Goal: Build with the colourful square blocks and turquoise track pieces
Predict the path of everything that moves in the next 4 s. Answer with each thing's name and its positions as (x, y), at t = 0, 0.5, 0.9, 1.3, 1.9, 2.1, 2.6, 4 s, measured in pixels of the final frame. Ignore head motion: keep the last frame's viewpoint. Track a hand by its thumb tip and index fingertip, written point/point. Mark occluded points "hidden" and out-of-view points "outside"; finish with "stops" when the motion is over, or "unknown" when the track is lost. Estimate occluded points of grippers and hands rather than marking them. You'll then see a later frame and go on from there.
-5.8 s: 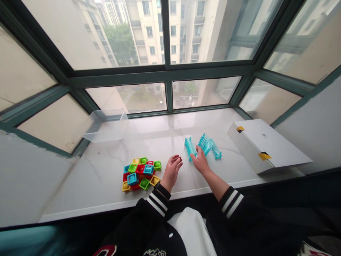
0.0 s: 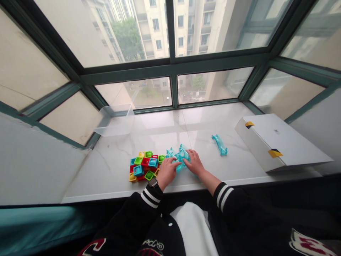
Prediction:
long turquoise track piece: (220, 144) (220, 144) (218, 142) (202, 145) (175, 156) (176, 156) (176, 155) hidden
left hand: (174, 167)/(182, 163) (175, 169)/(183, 166) (175, 169)/(179, 159) (176, 167)/(179, 158) (170, 156)/(165, 149) (172, 155)/(169, 150) (173, 155)/(170, 151) (176, 146)/(177, 140)
right hand: (184, 159)/(185, 150) (185, 158)/(186, 151) (213, 144)/(218, 138) (203, 152)/(204, 146) (181, 162)/(179, 155) (182, 161)/(180, 156) (183, 158)/(182, 154) (177, 167)/(176, 166)

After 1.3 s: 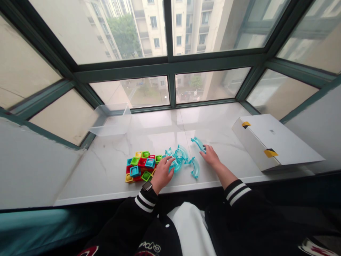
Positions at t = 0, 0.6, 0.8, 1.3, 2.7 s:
bunch of curved turquoise tracks: (178, 157) (173, 164) stops
long turquoise track piece: (199, 145) (172, 156) (173, 156) (173, 156) hidden
left hand: (173, 167)/(176, 159) (168, 157)/(163, 149) (169, 155)/(166, 150) (170, 155)/(167, 152) (174, 146)/(174, 140)
right hand: (201, 152)/(202, 146) (179, 163)/(177, 156) (180, 161)/(178, 156) (180, 159)/(179, 154) (174, 168)/(173, 167)

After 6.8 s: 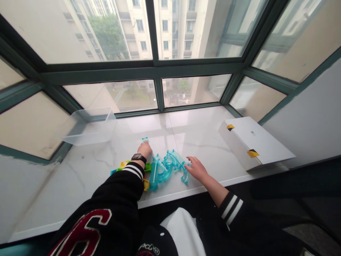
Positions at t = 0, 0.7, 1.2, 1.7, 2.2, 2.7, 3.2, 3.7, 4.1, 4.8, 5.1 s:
straight turquoise track piece: (145, 142) (154, 161) hidden hidden hidden hidden hidden hidden hidden hidden hidden
left hand: (153, 150)/(147, 144) (151, 165)/(153, 158) (159, 176)/(156, 165) (164, 172)/(165, 172) (165, 173)/(164, 171) (167, 176)/(165, 170) (162, 184)/(160, 173) (166, 184)/(167, 174) (161, 183)/(162, 172) (160, 188)/(158, 175) (157, 190)/(157, 177)
right hand: (186, 165)/(186, 158) (183, 168)/(183, 160) (181, 172)/(181, 162) (183, 169)/(181, 163) (178, 173)/(174, 166) (175, 175)/(175, 166) (183, 175)/(182, 164) (182, 173)/(181, 161) (188, 172)/(188, 161) (185, 175)/(185, 163) (185, 176)/(184, 163)

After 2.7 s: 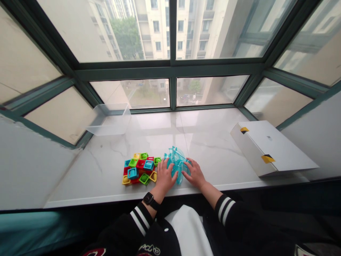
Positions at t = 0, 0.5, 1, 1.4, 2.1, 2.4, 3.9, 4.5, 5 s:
left hand: (176, 171)/(174, 166) (170, 178)/(170, 168) (175, 178)/(176, 169) (170, 176)/(171, 166) (168, 181)/(167, 169) (166, 183)/(166, 171) (169, 179)/(171, 169) (165, 165)/(164, 169) (162, 169)/(162, 171)
right hand: (184, 171)/(183, 163) (191, 173)/(191, 162) (190, 170)/(190, 159) (196, 170)/(197, 159) (194, 172)/(193, 160) stops

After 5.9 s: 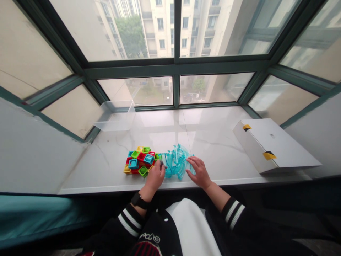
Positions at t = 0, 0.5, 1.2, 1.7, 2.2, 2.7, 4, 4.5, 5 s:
straight turquoise track piece: (165, 163) (166, 163) (168, 159) (179, 160) (180, 164) (183, 165) (219, 146) stops
left hand: (164, 166)/(164, 166) (164, 167)/(164, 166) (167, 163)/(166, 163) (173, 159)/(179, 162) (172, 161)/(176, 157) (170, 159)/(173, 155) (171, 165)/(171, 163) stops
right hand: (188, 170)/(186, 159) (175, 173)/(170, 169) (184, 171)/(179, 161) (189, 169)/(185, 168) (187, 172)/(185, 163) (187, 174)/(186, 164) (219, 154)/(223, 152) stops

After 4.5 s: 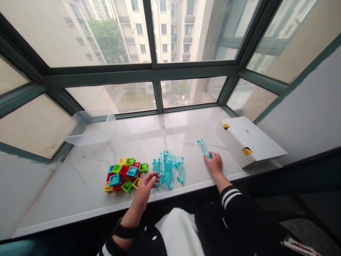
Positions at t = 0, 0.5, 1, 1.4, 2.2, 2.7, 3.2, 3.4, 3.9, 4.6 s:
curved turquoise track piece: (181, 174) (181, 174) (181, 174) (181, 174) (179, 174) (179, 173) (190, 169) (184, 170) (168, 177) (169, 177)
left hand: (157, 176)/(158, 174) (157, 177)/(159, 174) (157, 176)/(158, 174) (157, 176)/(158, 174) (158, 178)/(159, 175) (157, 178)/(158, 175) (158, 178)/(159, 175) (161, 179)/(161, 176) (169, 185)/(167, 177) (166, 183)/(166, 179)
right hand: (206, 156)/(209, 153) (205, 156)/(209, 153) (205, 156)/(209, 153) (204, 156)/(207, 152) (180, 166)/(179, 159) (183, 171)/(181, 162) (195, 167)/(192, 161) (187, 167)/(186, 163) (173, 171)/(175, 170) (177, 167)/(176, 166)

